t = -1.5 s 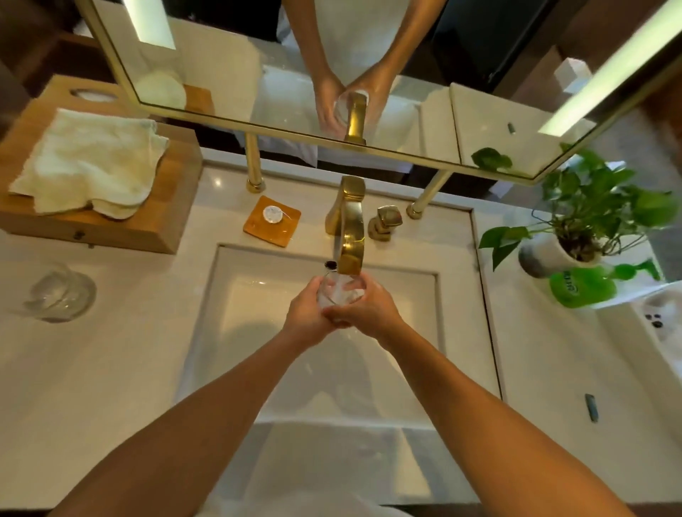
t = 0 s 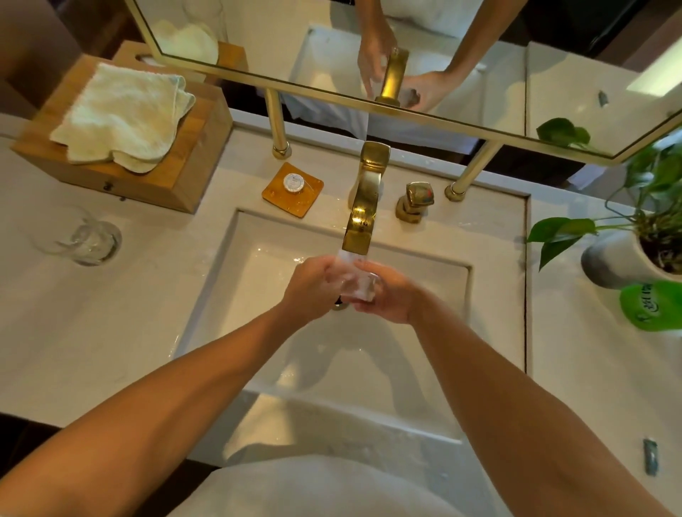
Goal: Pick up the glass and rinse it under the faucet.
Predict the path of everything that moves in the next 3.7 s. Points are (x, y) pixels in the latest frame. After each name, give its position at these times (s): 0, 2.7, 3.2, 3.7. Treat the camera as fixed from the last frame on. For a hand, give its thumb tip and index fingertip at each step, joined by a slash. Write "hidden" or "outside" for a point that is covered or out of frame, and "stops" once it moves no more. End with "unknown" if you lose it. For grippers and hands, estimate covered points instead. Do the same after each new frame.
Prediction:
clear drinking glass: (354, 281) (332, 276) (346, 281) (360, 286)
left hand: (349, 273)/(349, 274) (351, 255)/(353, 272) unknown

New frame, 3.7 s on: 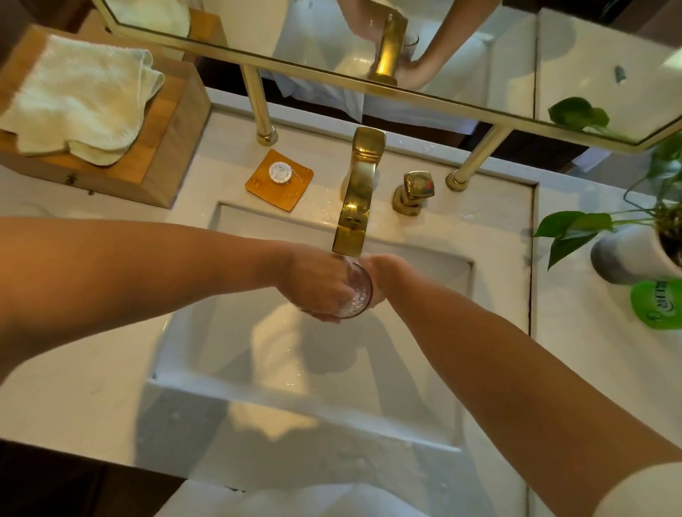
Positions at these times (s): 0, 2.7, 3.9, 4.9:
clear drinking glass: (354, 288) (339, 279) stops
left hand: (342, 317)/(335, 298) (307, 264)/(319, 286) (328, 254)/(352, 265) (324, 267)/(352, 271)
right hand: (341, 263)/(336, 289) (353, 239)/(352, 249) (334, 251)/(337, 246) (339, 252)/(339, 255)

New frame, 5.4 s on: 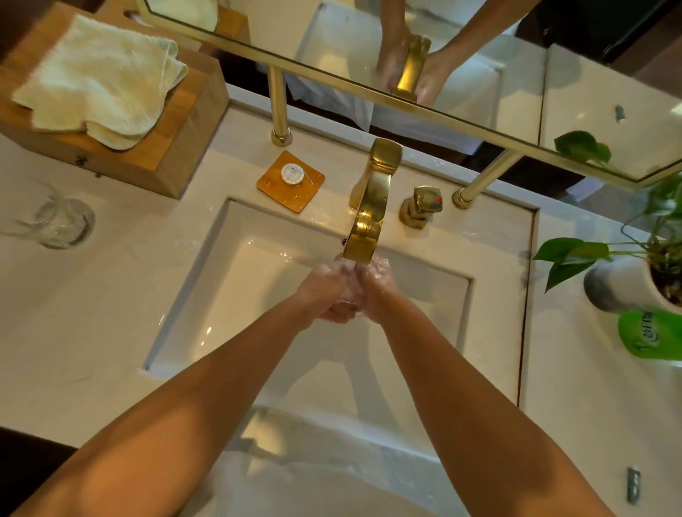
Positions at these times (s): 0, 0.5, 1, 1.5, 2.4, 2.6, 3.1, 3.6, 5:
clear drinking glass: (347, 286) (345, 287) (352, 289) (339, 287) (352, 285) (340, 281) (332, 277) (339, 275) (348, 282)
left hand: (352, 257)/(356, 284) (335, 250)/(362, 272) (338, 257)/(349, 264) (353, 263)/(351, 272) (367, 324)/(361, 275) (349, 307)/(341, 277) (334, 302)/(332, 279) (341, 297)/(340, 269) (340, 246)/(374, 265)
right hand: (353, 256)/(347, 260) (343, 242)/(339, 259) (351, 252)/(332, 293) (355, 256)/(334, 277) (349, 285)/(346, 284) (347, 268)/(351, 268) (324, 276)/(312, 283) (334, 304)/(321, 292) (342, 315)/(339, 268)

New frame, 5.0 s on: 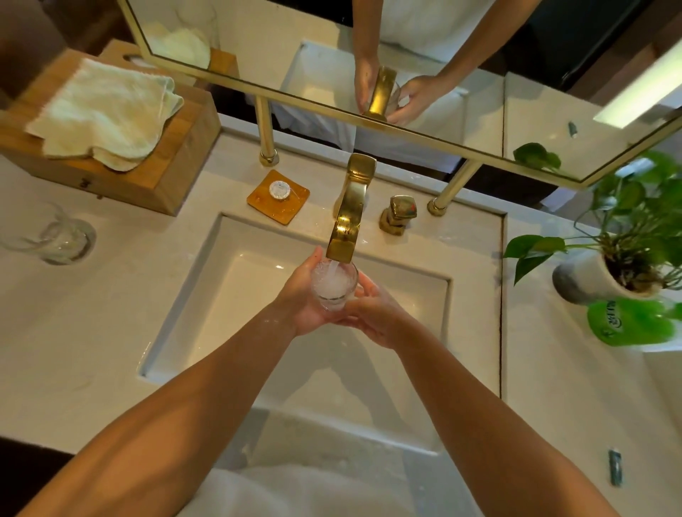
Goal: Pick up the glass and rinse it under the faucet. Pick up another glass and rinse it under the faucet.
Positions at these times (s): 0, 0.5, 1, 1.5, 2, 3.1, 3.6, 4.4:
clear drinking glass: (334, 284) (334, 281) (338, 281) (330, 297) (350, 287) (291, 299) (224, 315) (14, 310)
left hand: (325, 250)/(357, 268) (331, 253)/(350, 265) (349, 275)/(355, 266) (304, 304)/(324, 294) (253, 344)/(220, 311) (291, 340)/(251, 266) (241, 344)/(234, 282) (46, 317)/outside
right hand: (329, 313)/(324, 270) (357, 294)/(345, 272) (330, 272)/(329, 269) (323, 349)/(322, 287) (336, 329)/(343, 260) (280, 359)/(276, 286) (214, 376)/(245, 312) (216, 441)/(210, 389)

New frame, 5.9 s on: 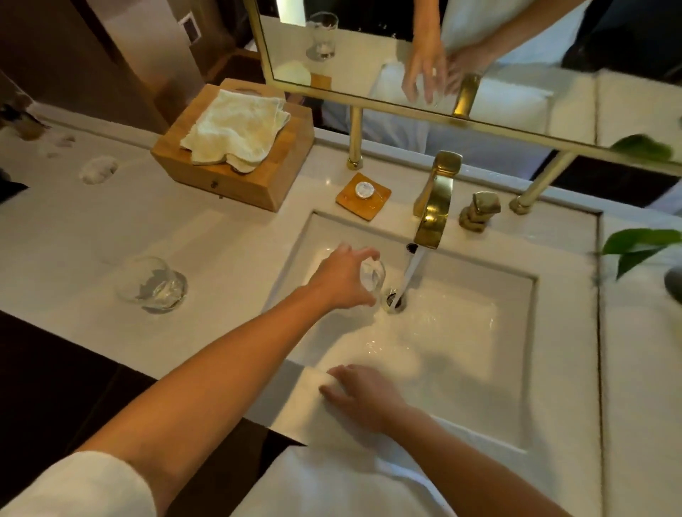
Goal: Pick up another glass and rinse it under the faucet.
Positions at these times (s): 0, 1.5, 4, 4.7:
clear drinking glass: (369, 274) (394, 294) (418, 269) (404, 262)
left hand: (376, 303)/(378, 256) (404, 303)/(404, 285) (407, 250)/(410, 253) (424, 254)/(420, 273)
right hand: (322, 383)/(328, 375) (445, 248)/(450, 249) (418, 242)/(410, 248) (417, 251)/(407, 263)

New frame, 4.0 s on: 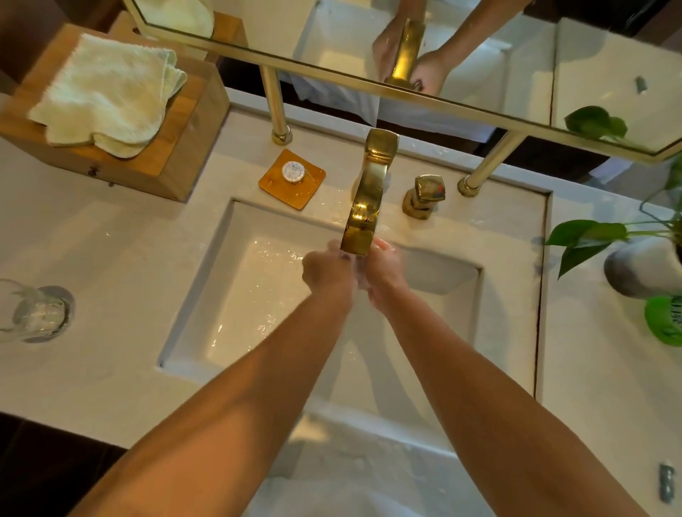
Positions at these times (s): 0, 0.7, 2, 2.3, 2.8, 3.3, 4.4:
clear drinking glass: (354, 269) (338, 261) (362, 284) (360, 282) (360, 280) (358, 284) (348, 270)
left hand: (341, 248)/(345, 250) (358, 253)/(354, 275) (374, 302)/(355, 298) (368, 292)/(350, 294) (371, 288)/(360, 290) (357, 297)/(342, 302) (349, 251)/(344, 257)
right hand: (353, 237)/(344, 244) (354, 245)/(343, 259) (347, 268)/(333, 279) (344, 263)/(333, 280) (349, 264)/(347, 278) (344, 262)/(338, 278) (353, 242)/(343, 250)

